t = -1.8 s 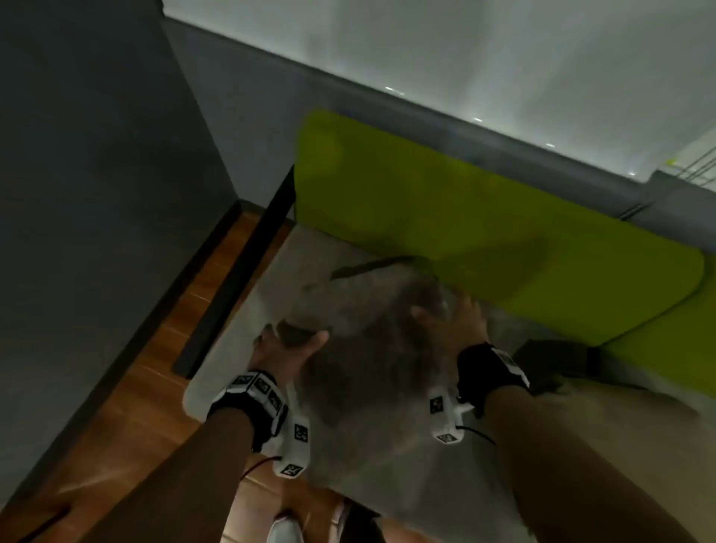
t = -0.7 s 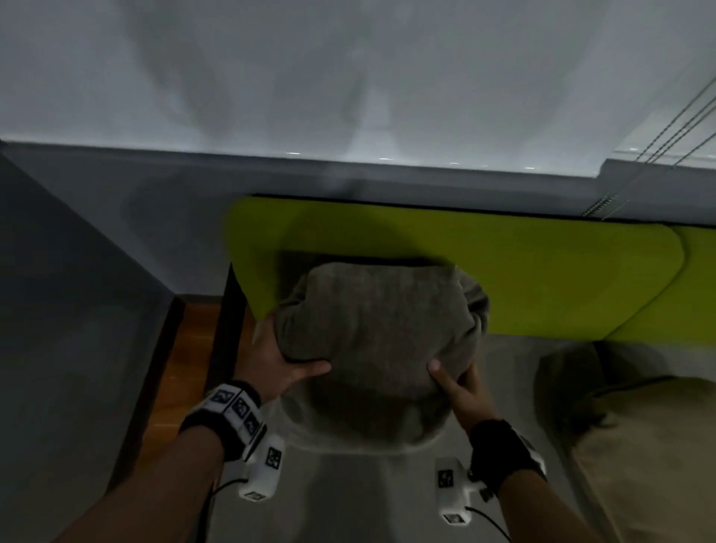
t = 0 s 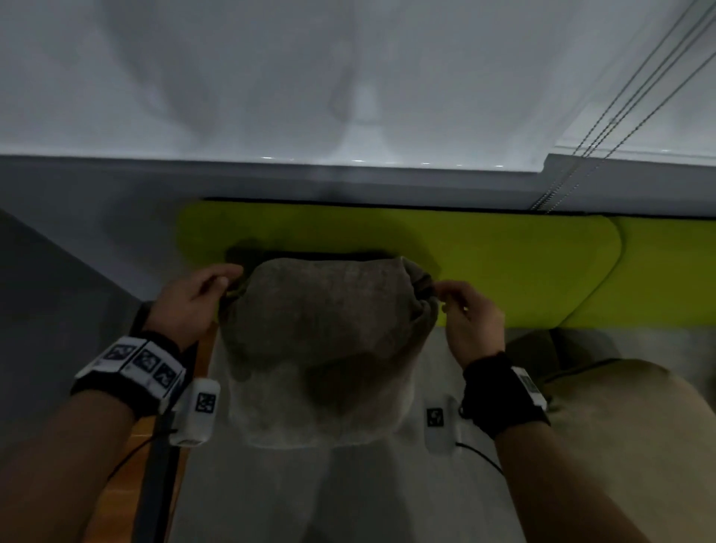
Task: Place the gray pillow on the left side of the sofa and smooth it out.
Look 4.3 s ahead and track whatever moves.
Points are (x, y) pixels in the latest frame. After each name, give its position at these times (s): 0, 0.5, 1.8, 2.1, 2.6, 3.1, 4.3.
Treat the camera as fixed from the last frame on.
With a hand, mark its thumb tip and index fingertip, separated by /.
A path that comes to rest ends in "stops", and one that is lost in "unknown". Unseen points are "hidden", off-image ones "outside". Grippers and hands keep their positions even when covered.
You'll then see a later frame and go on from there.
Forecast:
gray pillow: (327, 347) (322, 359) (320, 353) (318, 357) (305, 361) (320, 359) (329, 342)
left hand: (227, 280)/(245, 273) (247, 330)/(254, 319) (225, 304)/(215, 275) (197, 304)/(201, 306) (145, 297)/(151, 285) (321, 318)/(309, 280) (220, 290)/(194, 280)
right hand: (447, 294)/(437, 287) (390, 321)/(385, 326) (440, 286)/(434, 291) (413, 310)/(404, 299) (429, 302)/(425, 303) (421, 307)/(414, 315) (432, 293)/(430, 291)

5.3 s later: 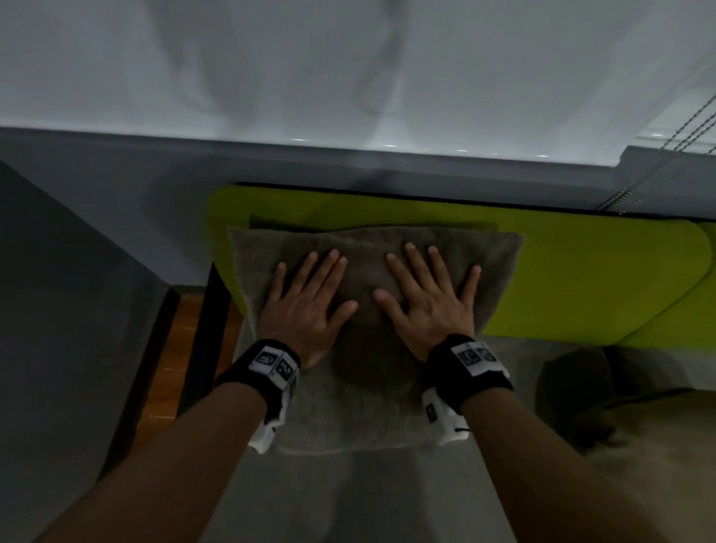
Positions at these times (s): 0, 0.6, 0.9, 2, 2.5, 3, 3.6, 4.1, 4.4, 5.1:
gray pillow: (367, 334) (370, 354) (370, 351) (360, 333) (361, 343) (362, 345) (367, 344) (363, 343) (357, 343) (364, 344)
left hand: (349, 301)/(338, 263) (287, 301)/(267, 295) (242, 265)/(249, 274) (328, 318)/(325, 274) (253, 306)/(267, 301) (240, 301)/(262, 289) (231, 256)/(225, 256) (326, 320)/(323, 277) (220, 319)/(210, 308) (323, 459)/(319, 451)
right hand: (382, 292)/(394, 253) (461, 321)/(471, 307) (503, 291)/(491, 297) (378, 323)/(385, 276) (472, 342)/(475, 317) (497, 315)/(493, 304) (535, 286)/(531, 285) (391, 319)/(401, 274) (471, 281)/(480, 261) (337, 379)/(354, 293)

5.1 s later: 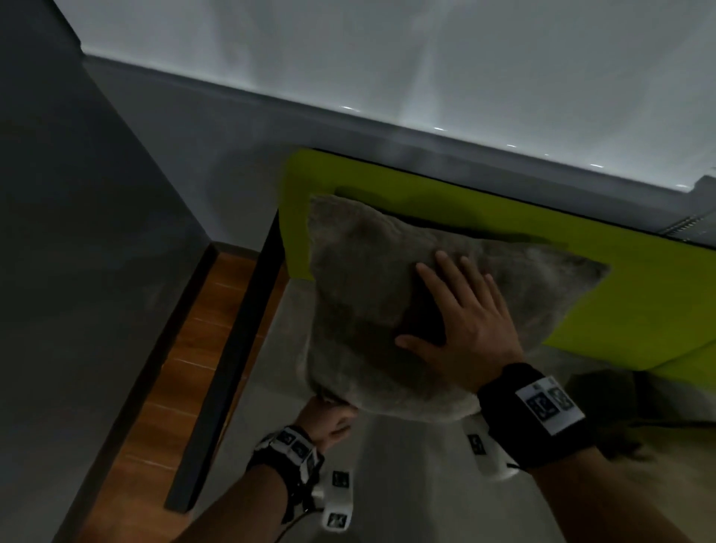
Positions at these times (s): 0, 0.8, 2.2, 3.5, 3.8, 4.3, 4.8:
gray pillow: (416, 316) (425, 280) (407, 322) (406, 327) (425, 324) (409, 304) (406, 300)
left hand: (353, 418)/(350, 410) (460, 249)/(461, 228) (267, 206)/(272, 219) (283, 239)/(282, 222) (273, 225)/(274, 228) (271, 194)/(264, 218) (384, 340)/(381, 284)
right hand: (399, 337)/(425, 262) (525, 370)/(543, 368) (621, 282)/(590, 291) (577, 312)/(577, 290) (620, 286)/(612, 294) (587, 247)/(581, 262) (439, 343)/(449, 299)

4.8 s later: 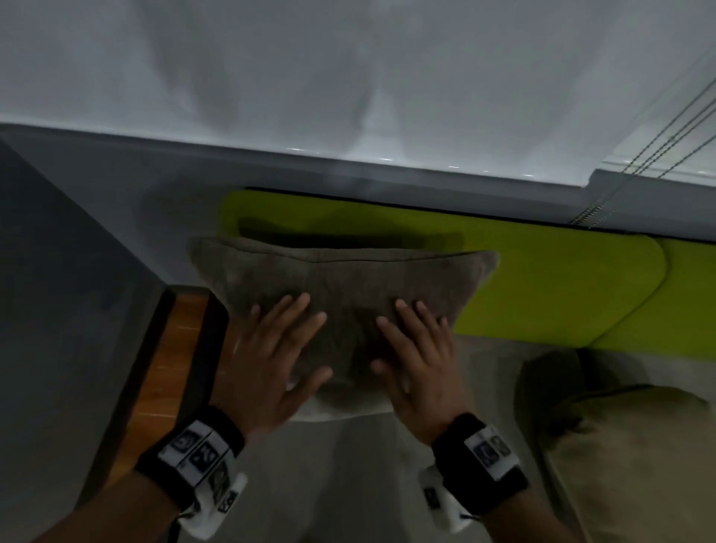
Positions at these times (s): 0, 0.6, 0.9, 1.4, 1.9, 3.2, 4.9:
gray pillow: (341, 325) (340, 315) (338, 321) (346, 328) (349, 333) (346, 339) (365, 334)
left hand: (325, 366)/(317, 313) (303, 317)/(223, 259) (286, 358)/(250, 299) (275, 329)/(254, 305) (335, 358)/(325, 299) (231, 230)/(217, 227) (370, 353)/(371, 329)
right hand: (377, 361)/(381, 317) (430, 314)/(484, 275) (414, 372)/(465, 316) (415, 353)/(449, 324) (356, 355)/(371, 304) (485, 263)/(498, 264) (574, 461)/(580, 433)

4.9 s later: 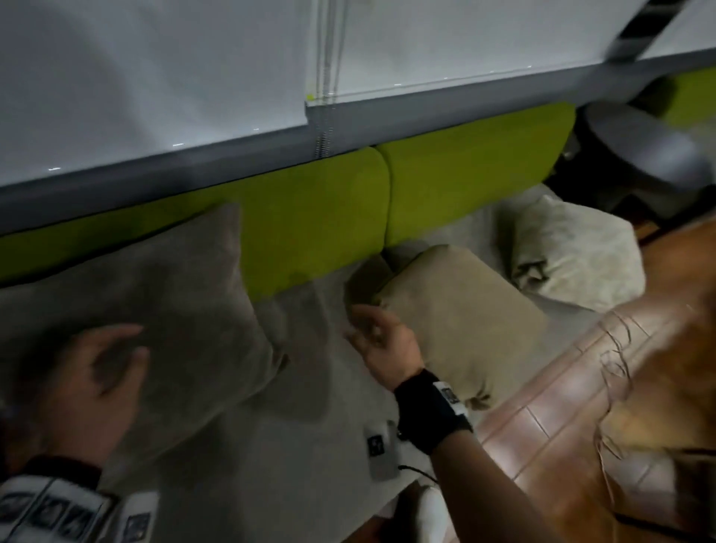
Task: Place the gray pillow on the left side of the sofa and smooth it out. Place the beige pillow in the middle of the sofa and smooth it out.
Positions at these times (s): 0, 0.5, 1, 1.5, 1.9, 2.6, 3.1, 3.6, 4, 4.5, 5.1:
beige pillow: (464, 319) (464, 319) (449, 331) (404, 235) (401, 248) (403, 250) (407, 254) (420, 244) (417, 249) (429, 234) (418, 234)
left hand: (147, 352)/(136, 330) (436, 301)/(388, 314) (445, 306)/(390, 333) (415, 269)/(347, 239) (411, 267)/(350, 252) (366, 227)/(355, 232) (376, 238)/(360, 248) (375, 231)/(355, 242) (374, 239)/(350, 252) (324, 208)/(328, 209) (319, 193)/(317, 205)
right hand: (347, 333)/(349, 311) (509, 276)/(517, 261) (498, 266)/(496, 270) (488, 205)/(470, 211) (467, 212)/(451, 220) (445, 208)/(440, 209) (455, 220)/(458, 224) (489, 163)/(487, 167) (466, 185)/(471, 178) (499, 159)/(491, 168) (475, 156)/(477, 163)

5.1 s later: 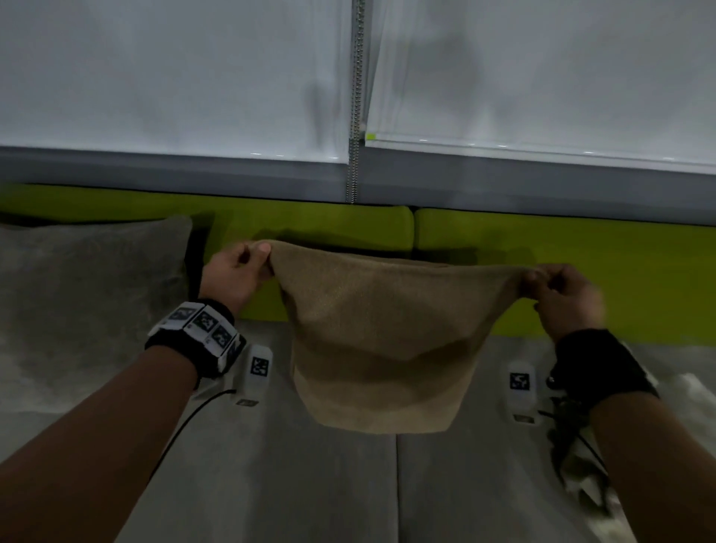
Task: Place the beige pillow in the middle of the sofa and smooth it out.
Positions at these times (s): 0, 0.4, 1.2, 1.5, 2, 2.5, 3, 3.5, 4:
left hand: (266, 241)/(267, 252) (378, 317)/(383, 291) (284, 280)/(280, 256) (263, 265)/(276, 272) (302, 270)/(306, 259) (262, 271)/(258, 269) (358, 287)/(351, 256) (279, 258)/(281, 258) (281, 277)/(285, 277)
right hand: (525, 270)/(532, 280) (392, 333)/(391, 300) (513, 317)/(504, 296) (515, 305)/(514, 306) (504, 315)/(500, 301) (546, 290)/(554, 279) (428, 301)/(440, 266) (509, 280)/(513, 286) (512, 320)/(511, 313)

